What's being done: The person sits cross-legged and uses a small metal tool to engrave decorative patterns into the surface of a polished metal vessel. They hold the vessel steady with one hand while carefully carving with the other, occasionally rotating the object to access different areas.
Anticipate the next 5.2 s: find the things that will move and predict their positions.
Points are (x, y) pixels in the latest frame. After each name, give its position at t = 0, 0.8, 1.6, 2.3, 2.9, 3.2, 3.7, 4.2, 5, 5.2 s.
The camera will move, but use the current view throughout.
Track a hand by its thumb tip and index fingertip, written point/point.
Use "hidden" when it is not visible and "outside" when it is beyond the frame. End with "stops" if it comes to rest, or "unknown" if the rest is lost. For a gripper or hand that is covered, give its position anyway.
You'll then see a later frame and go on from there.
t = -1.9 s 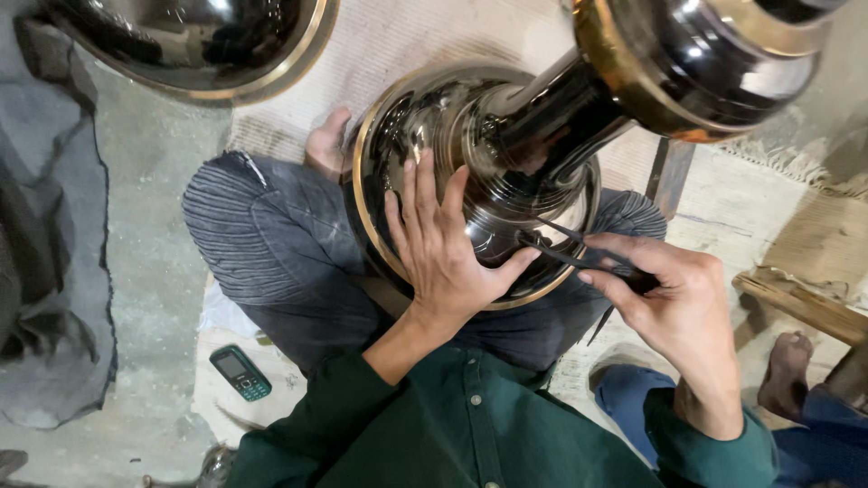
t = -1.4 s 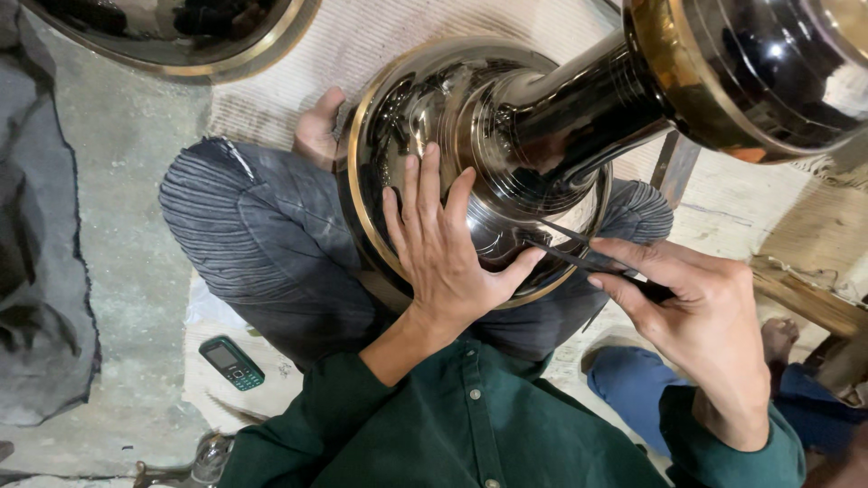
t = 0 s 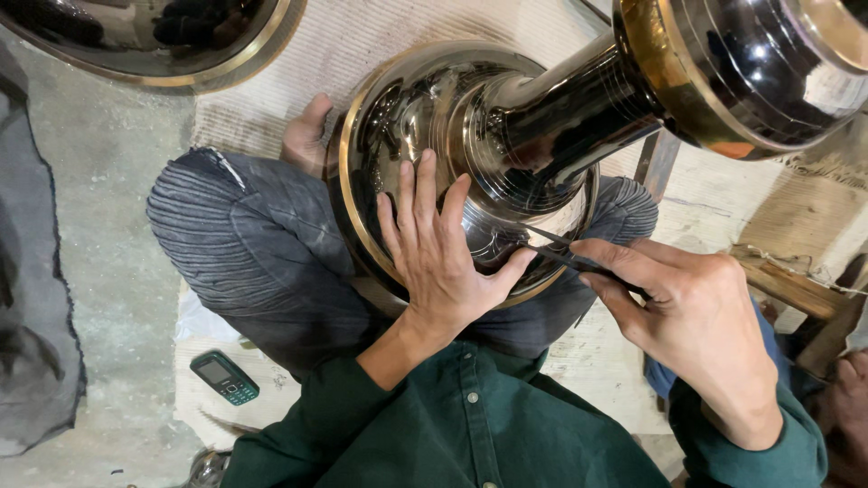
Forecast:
black polished metal vessel with brass bands: hidden (545, 136) (541, 140) (534, 143) (541, 139) (546, 138) (551, 139) (555, 143) (569, 160) (571, 162)
metal divider compass engraving tool: (586, 260) (580, 256) (551, 261) (542, 263) (547, 262) hidden hidden hidden (644, 319) (641, 309)
right hand: (588, 281)/(579, 248) (588, 283)/(581, 249) (583, 310)/(534, 244) (571, 313)/(525, 258) (550, 294)/(552, 249) (591, 253)/(558, 239) (602, 231)/(626, 257) (580, 235)/(609, 247) (634, 345)/(640, 301) (637, 327)/(640, 281)

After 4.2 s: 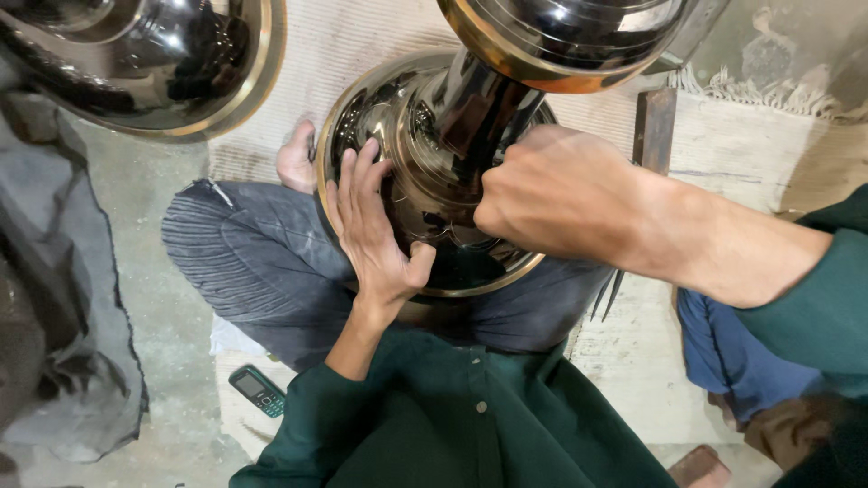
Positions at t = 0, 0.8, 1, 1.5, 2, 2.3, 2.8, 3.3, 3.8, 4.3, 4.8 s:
black polished metal vessel with brass bands: (481, 122) (497, 135) (501, 138) (483, 112) (477, 110) (479, 110) (478, 107) (475, 106) (476, 105) (475, 107) (474, 113)
metal divider compass engraving tool: hidden (611, 285) (596, 270) (564, 213) (542, 212) (538, 210) (527, 210) (521, 208) (515, 206) (511, 206) hidden
left hand: (426, 237)/(384, 160) (562, 89)/(545, 3) (566, 108)/(566, 5) (495, 232)/(426, 141) (500, 216)/(417, 140) (499, 217)/(419, 141) (500, 214)/(420, 140) (499, 210)/(420, 140) (499, 211)/(418, 140) (498, 207)/(418, 140) (432, 223)/(398, 139)
right hand: (509, 199)/(538, 207) (604, 311)/(605, 267) (595, 289)/(590, 243) (571, 220)/(565, 188) (545, 228)/(534, 194) (543, 228)/(528, 194) (540, 228)/(524, 193) (538, 226)/(522, 194) (541, 228)/(519, 194) (538, 228)/(516, 193) (548, 238)/(492, 202)

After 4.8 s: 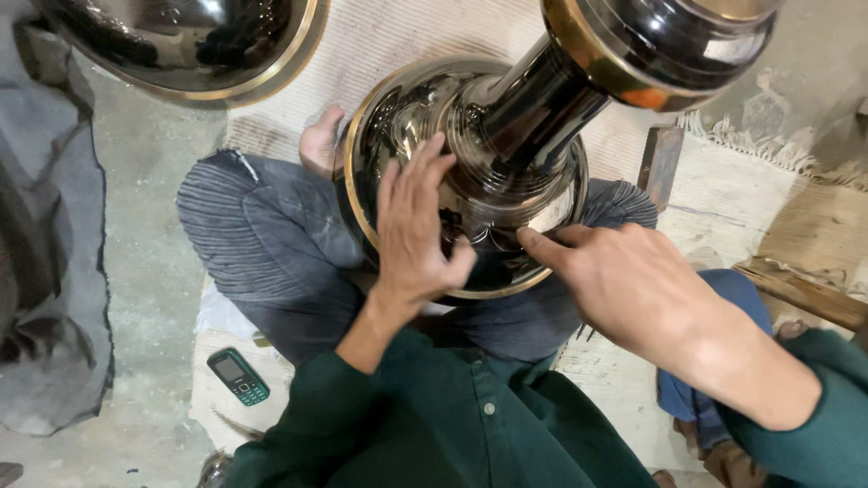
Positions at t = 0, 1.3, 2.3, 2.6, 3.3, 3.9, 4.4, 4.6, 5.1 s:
black polished metal vessel with brass bands: (522, 133) (510, 137) (520, 125) (520, 123) (517, 114) (524, 153) (527, 151) (528, 145) (521, 139)
metal divider compass engraving tool: hidden hidden hidden hidden hidden (650, 279) (607, 239) (611, 239) (588, 243)
left hand: (462, 236)/(443, 149) (548, 159)/(478, 73) (548, 148)/(484, 83) (537, 142)/(489, 83) (524, 139)/(488, 76) (596, 108)/(577, 38) (579, 134)/(549, 7) (525, 229)/(472, 124) (533, 239)/(461, 165)
right hand: (581, 264)/(525, 222) (527, 260)/(549, 255) (577, 211)/(582, 213) (560, 202)/(577, 201) (549, 202)/(571, 198) (654, 306)/(634, 250) (626, 249)/(621, 230) (620, 246)/(611, 216) (594, 260)/(587, 227)

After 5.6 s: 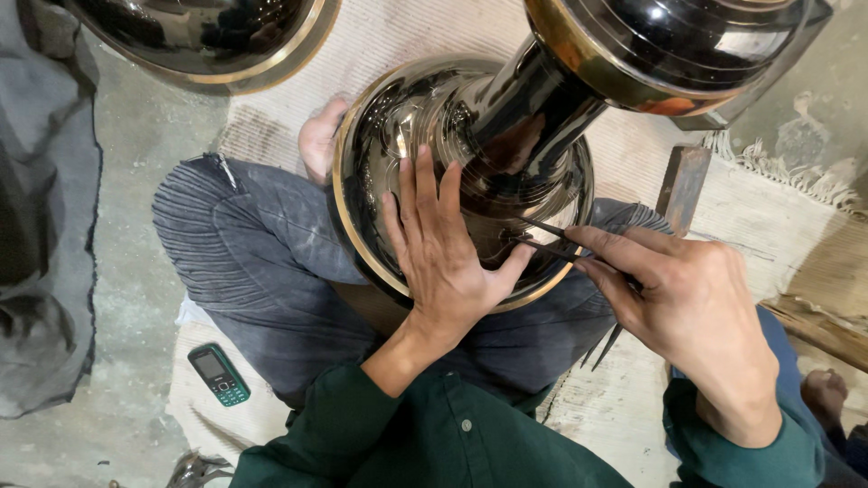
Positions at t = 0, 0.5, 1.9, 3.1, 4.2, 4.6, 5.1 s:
metal divider compass engraving tool: (572, 249) (566, 247) (542, 253) (548, 252) hidden hidden hidden
left hand: (527, 242)/(450, 164) (530, 243)/(450, 163) (493, 273)/(433, 188) (486, 269)/(434, 179) (489, 261)/(437, 171) stops
right hand: (579, 271)/(575, 233) (580, 269)/(569, 231) (552, 282)/(539, 259) (565, 289)/(534, 258) (574, 221)/(597, 235) (558, 228)/(578, 230) (554, 227)/(573, 230)

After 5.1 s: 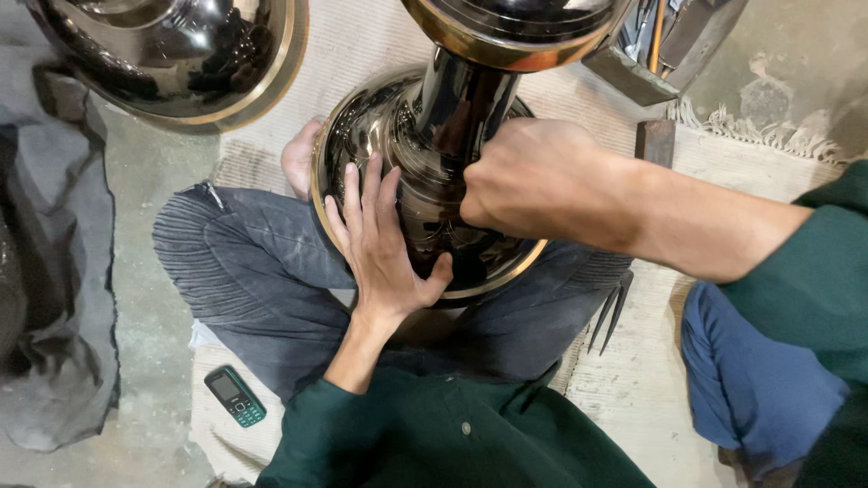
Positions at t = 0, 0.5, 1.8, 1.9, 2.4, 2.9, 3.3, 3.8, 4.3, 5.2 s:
black polished metal vessel with brass bands: (457, 125) (463, 133) (485, 134) (486, 140) (475, 139) (472, 134) (460, 141) stops
metal divider compass engraving tool: hidden hidden (579, 271) (576, 267) (557, 267) (550, 246) (538, 243) (515, 236) (503, 233) (497, 231)
left hand: (450, 250)/(387, 166) (455, 215)/(389, 122) (538, 92)/(554, 25) (545, 94)/(550, 19) (525, 98)/(501, 26) (510, 140)/(455, 53) (488, 248)/(404, 182) (482, 241)/(405, 183) stops
right hand: (497, 201)/(515, 201) (540, 218)/(513, 210) (566, 297)/(565, 251) (564, 290)/(564, 242) (548, 292)/(552, 247) (560, 255)/(548, 238) (538, 262)/(539, 223) (525, 254)/(515, 223) (522, 253)/(506, 223) (513, 250)/(500, 220)

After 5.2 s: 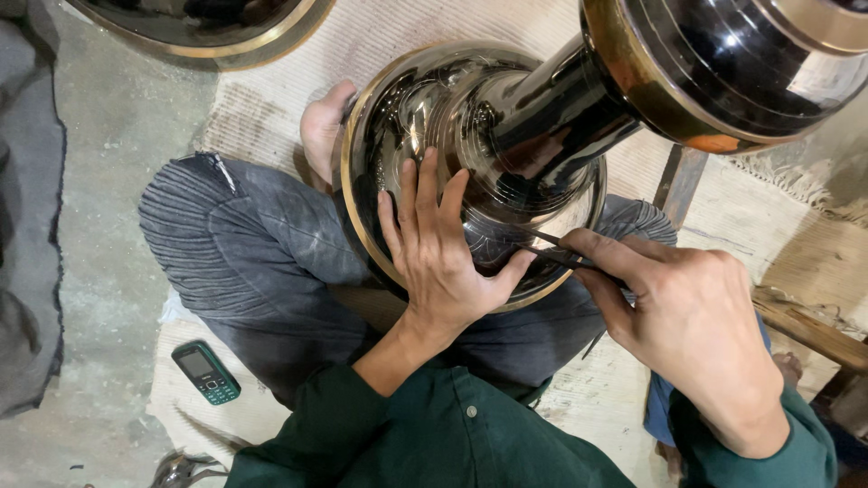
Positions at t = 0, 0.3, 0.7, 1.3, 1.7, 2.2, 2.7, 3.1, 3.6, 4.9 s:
black polished metal vessel with brass bands: (538, 133) (543, 129) (565, 132) (548, 138) (552, 133) (549, 135) (547, 132) (549, 132) (559, 137) (584, 140)
metal divider compass engraving tool: (567, 253) (543, 242) (556, 255) (538, 260) (553, 260) (536, 267) (559, 254) hidden hidden (622, 329)
left hand: (530, 245)/(457, 172) (519, 261)/(459, 175) (509, 279)/(448, 186) (501, 278)/(443, 188) (498, 279)/(445, 187) (498, 276)/(444, 188) (499, 275)/(442, 185) (504, 276)/(446, 185) (513, 276)/(453, 185) (693, 108)/(679, 26)
right hand: (582, 279)/(573, 242) (594, 275)/(556, 234) (578, 290)/(543, 243) (556, 294)/(533, 253) (540, 304)/(535, 268) (539, 292)/(561, 253) (591, 274)/(556, 240) (595, 231)/(601, 243) (580, 227)/(618, 238) (610, 351)/(621, 311)

